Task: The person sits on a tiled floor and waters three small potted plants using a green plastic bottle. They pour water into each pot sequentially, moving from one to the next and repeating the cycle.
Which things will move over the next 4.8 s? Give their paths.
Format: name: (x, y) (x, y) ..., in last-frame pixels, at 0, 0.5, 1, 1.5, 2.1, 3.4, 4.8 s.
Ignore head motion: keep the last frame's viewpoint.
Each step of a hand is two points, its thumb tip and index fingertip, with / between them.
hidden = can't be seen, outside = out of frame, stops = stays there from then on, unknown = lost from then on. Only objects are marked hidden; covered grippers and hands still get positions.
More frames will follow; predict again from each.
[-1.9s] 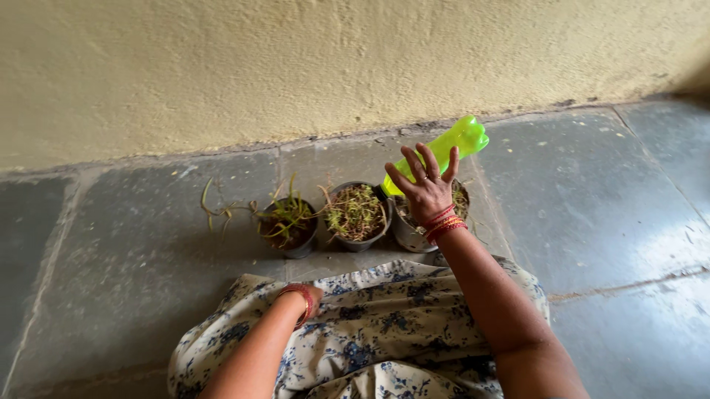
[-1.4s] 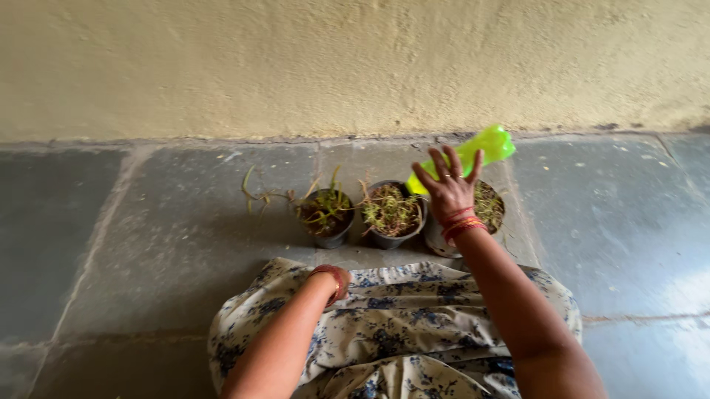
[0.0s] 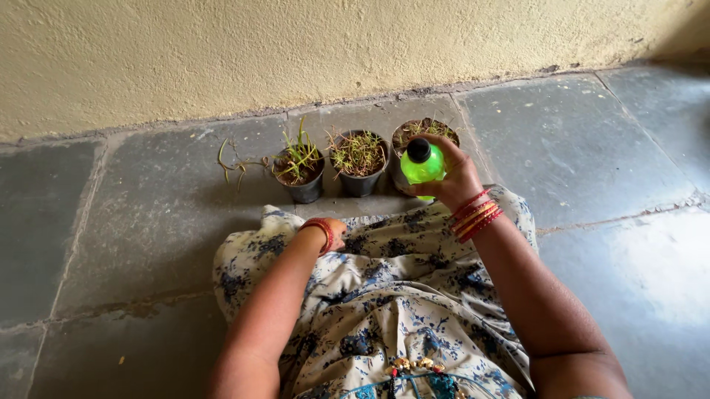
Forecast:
green plastic bottle with black cap: (423, 168) (416, 162) (420, 115) (405, 115) (407, 118) (333, 95) (348, 115)
left hand: (342, 246)/(341, 236) (351, 251)/(350, 241) (349, 259)/(347, 249) (350, 255)/(349, 249) (348, 251)/(349, 240) (354, 251)/(356, 238) (352, 226)/(352, 220)
right hand: (408, 190)/(412, 139) (401, 182)/(393, 144) (404, 134)/(382, 118) (394, 134)/(369, 120) (394, 138)/(371, 122) (320, 118)/(296, 107) (338, 134)/(317, 106)

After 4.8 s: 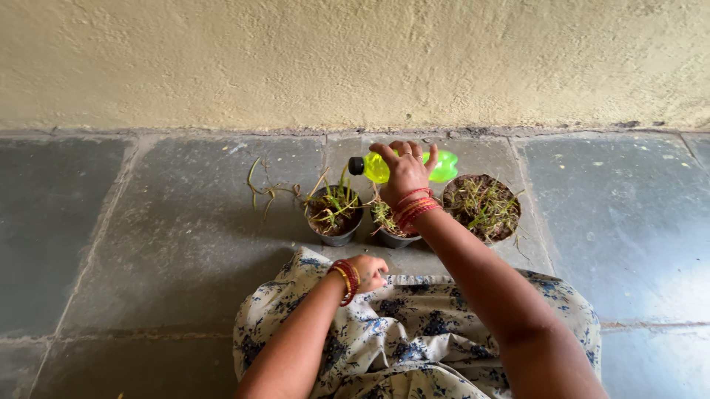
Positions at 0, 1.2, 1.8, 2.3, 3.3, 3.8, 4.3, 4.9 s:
green plastic bottle with black cap: (405, 166) (383, 247) (419, 183) (443, 161) (453, 156) (433, 166) (366, 169) (337, 178)
left hand: (384, 282)/(384, 272) (394, 267)/(387, 215) (420, 206)/(451, 162) (433, 178)/(473, 152) (443, 170)/(485, 150) (429, 190)/(460, 148) (369, 190)/(393, 144) (339, 196)/(364, 162)
right hand: (389, 185)/(372, 151) (392, 265)/(396, 230) (387, 306)/(375, 290) (392, 301)/(380, 288) (395, 307)/(384, 296) (385, 307)/(379, 291) (389, 309)/(379, 292) (391, 303)/(378, 290)

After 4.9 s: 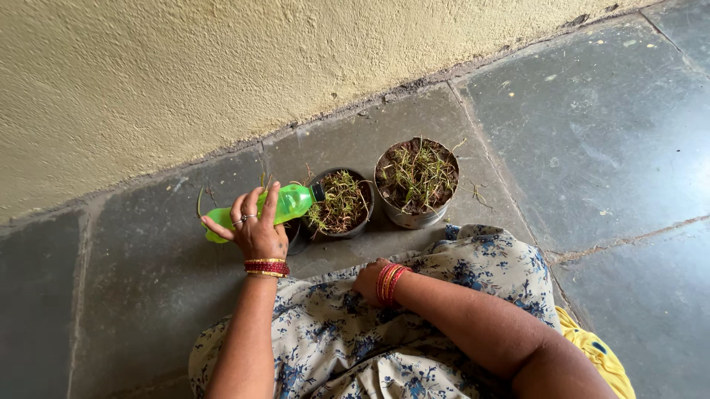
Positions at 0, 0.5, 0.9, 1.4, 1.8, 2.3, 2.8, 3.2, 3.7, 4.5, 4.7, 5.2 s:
green plastic bottle with black cap: (263, 211) (265, 212) (266, 213) (261, 214) (261, 215) (264, 216) (229, 222) (193, 234) (203, 232) (205, 233) (206, 233) (215, 233)
left hand: (277, 224)/(279, 187) (279, 220)/(283, 189) (278, 219)/(286, 191) (274, 222)/(281, 192) (274, 222)/(280, 192) (280, 227)/(283, 194) (250, 222)/(235, 196) (212, 230)/(198, 206) (222, 230)/(214, 205) (225, 235)/(219, 205) (227, 236)/(221, 206) (236, 234)/(223, 206)

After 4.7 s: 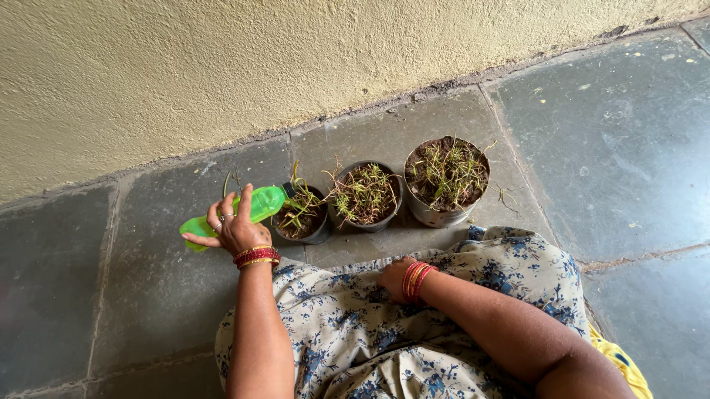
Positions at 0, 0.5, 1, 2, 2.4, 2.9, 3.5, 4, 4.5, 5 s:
green plastic bottle with black cap: (236, 215) (244, 215) (291, 204) (291, 187) (296, 183) (359, 153) (385, 144) (380, 154) (369, 180) (354, 251)
left hand: (255, 220)/(253, 189) (263, 218)/(254, 189) (304, 215)/(312, 183) (300, 201)/(318, 165) (305, 199)/(322, 160) (358, 164)/(390, 131) (384, 157)/(419, 125) (381, 174)/(405, 132) (388, 198)/(370, 157) (362, 267)/(357, 226)
right hand: (391, 303)/(384, 284) (389, 303)/(384, 286) (389, 302)/(381, 287) (387, 299)/(379, 285) (388, 300)/(378, 284) (385, 300)/(375, 286) (383, 294)/(375, 284) (383, 295)/(376, 284) (374, 277)/(373, 259) (373, 249)/(362, 216)

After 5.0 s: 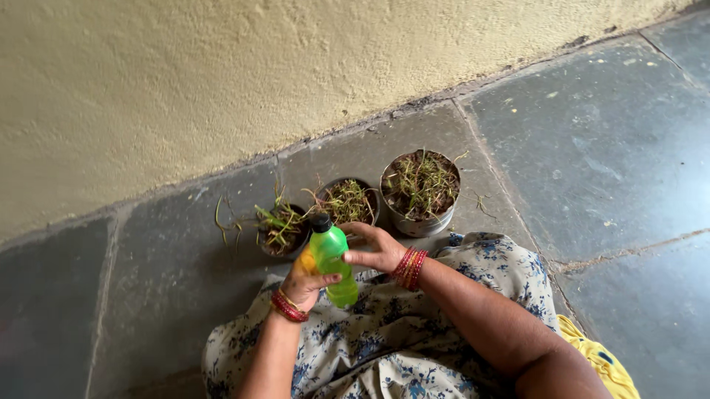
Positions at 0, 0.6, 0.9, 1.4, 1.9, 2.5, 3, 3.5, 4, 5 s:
green plastic bottle with black cap: (332, 262) (351, 253) (381, 194) (457, 139) (463, 133) (464, 131) (463, 133) (430, 137) (376, 137) (271, 150)
left hand: (338, 277)/(334, 238) (350, 278)/(345, 239) (375, 284)/(375, 261) (369, 307)/(372, 287) (373, 307)/(372, 291) (368, 308)/(370, 298) (367, 307)/(370, 297) (377, 309)/(376, 290) (379, 309)/(378, 291) (383, 310)/(380, 289)
right hand: (347, 258)/(339, 229) (343, 270)/(343, 227) (371, 213)/(378, 167) (447, 157)/(429, 128) (446, 156)/(421, 131) (449, 149)/(421, 134) (447, 149)/(420, 134) (420, 159)/(387, 139) (369, 159)/(335, 146) (267, 177)/(236, 171)

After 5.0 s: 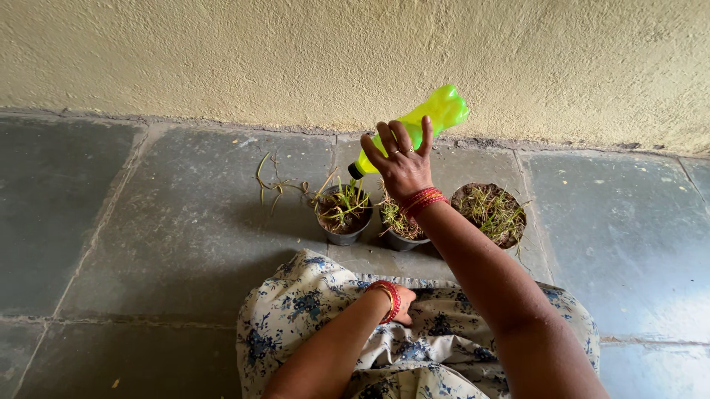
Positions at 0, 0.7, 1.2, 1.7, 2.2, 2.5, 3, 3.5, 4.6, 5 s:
green plastic bottle with black cap: (409, 133) (412, 155) (447, 231) (423, 247) (374, 225) (313, 194) (293, 167) (332, 169) (364, 167) (362, 170)
left hand: (409, 325)/(405, 304) (410, 326)/(407, 303) (416, 310)/(409, 303) (432, 284)/(418, 221) (391, 246)/(376, 199) (333, 212)/(338, 160) (306, 187)/(330, 144) (344, 193)/(364, 146) (370, 187)/(400, 152) (366, 191)/(395, 153)
right hand: (386, 156)/(363, 136) (409, 171)/(381, 139) (436, 243)/(449, 200) (409, 259)/(431, 227) (391, 285)/(392, 251) (396, 306)/(390, 285) (401, 302)/(395, 286) (396, 303)/(390, 284) stops

